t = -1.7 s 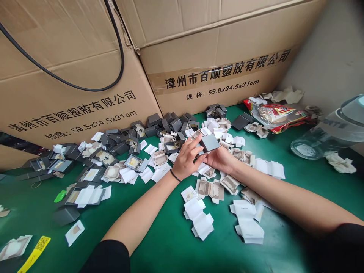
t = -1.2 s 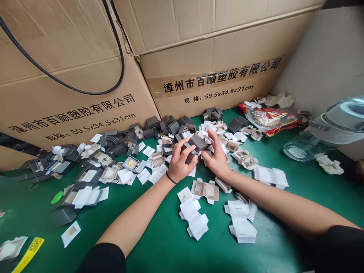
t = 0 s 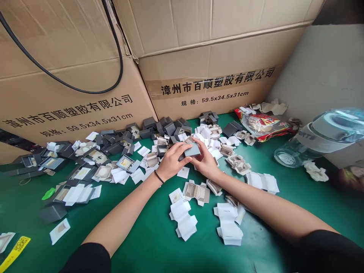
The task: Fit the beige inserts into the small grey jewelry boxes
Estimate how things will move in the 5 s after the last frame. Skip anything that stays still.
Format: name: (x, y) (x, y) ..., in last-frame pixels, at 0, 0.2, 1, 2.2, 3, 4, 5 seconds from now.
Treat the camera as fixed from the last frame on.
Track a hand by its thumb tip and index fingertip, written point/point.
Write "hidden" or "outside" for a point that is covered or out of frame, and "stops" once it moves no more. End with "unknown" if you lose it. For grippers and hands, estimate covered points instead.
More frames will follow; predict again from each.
closed small grey jewelry box: (192, 149) (190, 144) (202, 144) (167, 123) (170, 124) (150, 131) (150, 131)
left hand: (190, 159)/(191, 146) (192, 156)/(188, 139) (203, 147)/(201, 138) (169, 123)/(169, 115) (170, 124)/(171, 120) (177, 165)/(183, 152) (185, 162)/(182, 165)

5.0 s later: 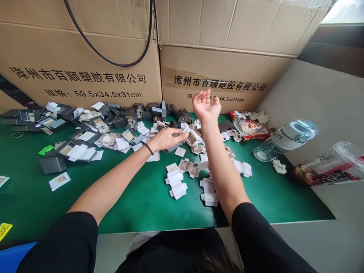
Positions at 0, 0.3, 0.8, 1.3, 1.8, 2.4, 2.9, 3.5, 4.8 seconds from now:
open grey jewelry box with beige insert: (173, 143) (169, 146) (170, 151) (205, 166) (172, 130) hidden hidden hidden (156, 151)
unfolded white paper box: (209, 193) (209, 193) (209, 193) (209, 193) (209, 193) (208, 180) (210, 179) stops
left hand: (188, 136)/(183, 141) (187, 136)/(186, 141) (187, 143)/(183, 148) (205, 171)/(197, 164) (180, 148)/(176, 137) (182, 172)/(180, 155) (180, 172)/(182, 159) (181, 171)/(181, 162) (157, 142)/(154, 138)
right hand: (215, 97)/(213, 90) (204, 100)/(199, 95) (216, 93)/(215, 88) (224, 91)/(223, 83) (243, 77)/(229, 81) (204, 189)/(203, 171) (227, 161)/(230, 147) (233, 142)/(227, 138) (212, 132)/(217, 137)

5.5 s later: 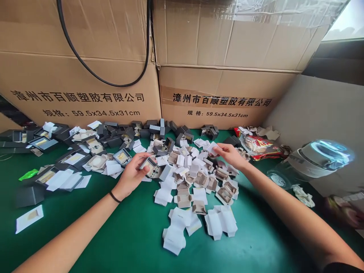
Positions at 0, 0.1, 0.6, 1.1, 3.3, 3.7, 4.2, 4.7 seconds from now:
open grey jewelry box with beige insert: (149, 166) (148, 160) (171, 153) (170, 156) (166, 156) (180, 144) (178, 148) (185, 148)
small white paper card: (213, 149) (211, 142) (206, 145) (193, 148) (198, 132) (217, 151) (238, 149) (218, 142)
left hand: (149, 166)/(150, 157) (142, 155)/(149, 151) (161, 139)/(173, 142) (167, 145)/(176, 146) (162, 144)/(173, 145) (175, 133)/(186, 136) (174, 137)/(185, 139) (179, 141)/(191, 145)
right hand: (212, 147)/(211, 154) (211, 142)/(210, 147) (206, 145)/(206, 151) (193, 146)/(192, 153) (199, 131)/(197, 136) (223, 149)/(216, 150) (242, 147)/(232, 150) (216, 142)/(213, 145)

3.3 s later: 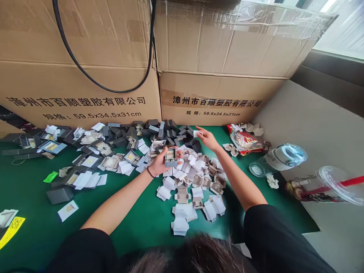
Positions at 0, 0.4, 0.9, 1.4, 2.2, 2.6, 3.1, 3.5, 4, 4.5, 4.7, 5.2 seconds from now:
open grey jewelry box with beige insert: (171, 157) (182, 147) (180, 149) (186, 149) (189, 145) (188, 147) (188, 150) (187, 150) (187, 148) stops
small white paper card: (197, 133) (212, 150) (229, 148) (214, 143) (194, 149) (190, 150) (189, 150) (188, 150) (187, 145) (188, 147) (189, 149) hidden
left hand: (167, 147)/(176, 148) (178, 138)/(187, 140) (177, 140)/(186, 141) (181, 142)/(191, 145) (186, 142)/(188, 140) (190, 150)/(190, 141) (189, 153)/(190, 144) (188, 153)/(190, 143) (187, 147)/(189, 143) stops
right hand: (197, 134)/(195, 136) (217, 149)/(211, 148) (232, 147)/(224, 148) (212, 144)/(209, 145) (192, 149)/(190, 150) (192, 150)/(190, 150) (192, 150)/(189, 150) (192, 149)/(192, 148) (190, 154)/(187, 152) (192, 150)/(189, 149) (191, 151)/(188, 151) (191, 151)/(190, 153)

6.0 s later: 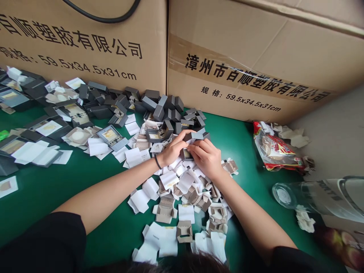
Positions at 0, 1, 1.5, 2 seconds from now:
right hand: (191, 149)/(188, 148) (193, 150)/(188, 150) (196, 149)/(188, 144) (197, 148)/(189, 140)

